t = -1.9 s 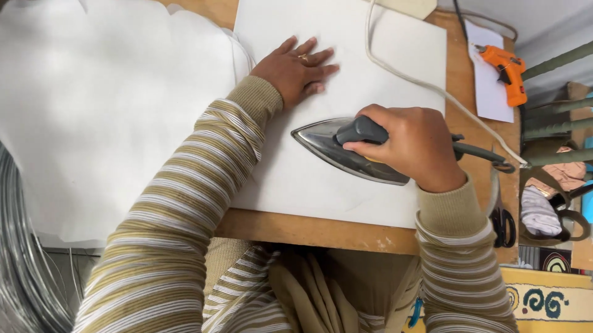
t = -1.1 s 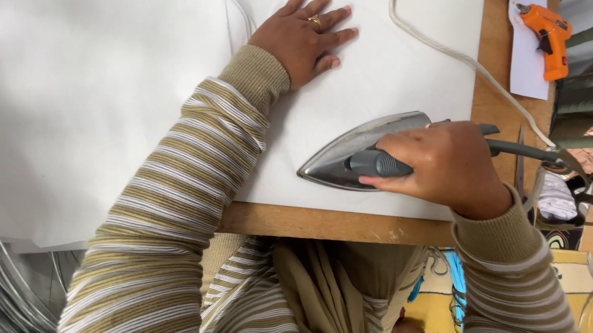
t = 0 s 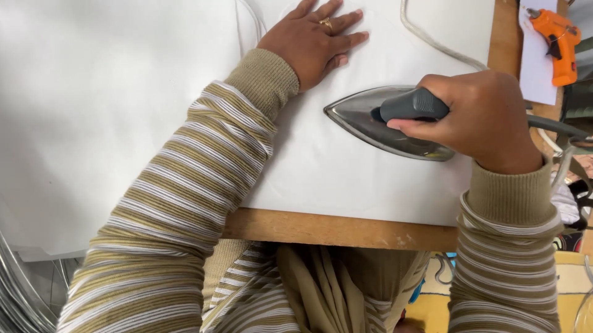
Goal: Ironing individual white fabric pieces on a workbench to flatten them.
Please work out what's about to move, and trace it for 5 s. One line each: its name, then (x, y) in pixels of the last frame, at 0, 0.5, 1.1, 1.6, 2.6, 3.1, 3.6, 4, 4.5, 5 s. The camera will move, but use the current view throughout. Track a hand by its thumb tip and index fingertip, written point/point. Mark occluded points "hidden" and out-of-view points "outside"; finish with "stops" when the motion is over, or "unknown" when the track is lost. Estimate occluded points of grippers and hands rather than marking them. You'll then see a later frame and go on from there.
grey clothes iron: (412, 120) (413, 145) (418, 161) (419, 180) (377, 154) (377, 162) (389, 190) (474, 201) (504, 160) (382, 139)
scalloped white fabric piece: (357, 106) (357, 106) (357, 106) (357, 106) (357, 106) (357, 106) (357, 106) (351, 107) (353, 153) (353, 153)
left hand: (346, 57)/(366, 35) (348, 60)/(367, 37) (358, 86)/(369, 36) (354, 88)/(368, 36) (354, 82)/(364, 35) (352, 82)/(366, 36) (351, 83)/(366, 34) (350, 91)/(360, 40) (378, 269)/(394, 205) (361, 227)/(357, 184)
right hand: (390, 119)/(450, 116) (391, 163)/(424, 147) (394, 187)/(428, 170) (397, 211)/(437, 198) (356, 170)/(401, 163) (355, 185)/(405, 178) (364, 223)/(411, 215) (479, 220)/(499, 205) (511, 142)/(539, 141) (361, 128)/(426, 126)

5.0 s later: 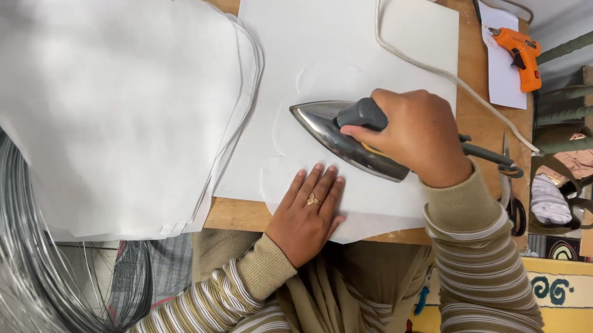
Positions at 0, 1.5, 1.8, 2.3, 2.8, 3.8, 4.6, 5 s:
grey clothes iron: (361, 137) (388, 137) (368, 148) (384, 134) (371, 131) (424, 125) (391, 126) (433, 120)
left hand: (348, 215)/(342, 176) (348, 220)/(344, 176) (349, 221)/(343, 175) (349, 222)/(342, 174) (338, 161)/(296, 113) (345, 162)/(308, 106) (357, 167)/(309, 104) (358, 166)/(308, 104)
right hand: (343, 128)/(397, 124) (372, 127)/(419, 126) (351, 142)/(404, 140) (370, 123)/(423, 122) (355, 115)/(403, 113) (419, 95)/(440, 100) (377, 101)/(427, 109) (426, 85)/(463, 105)

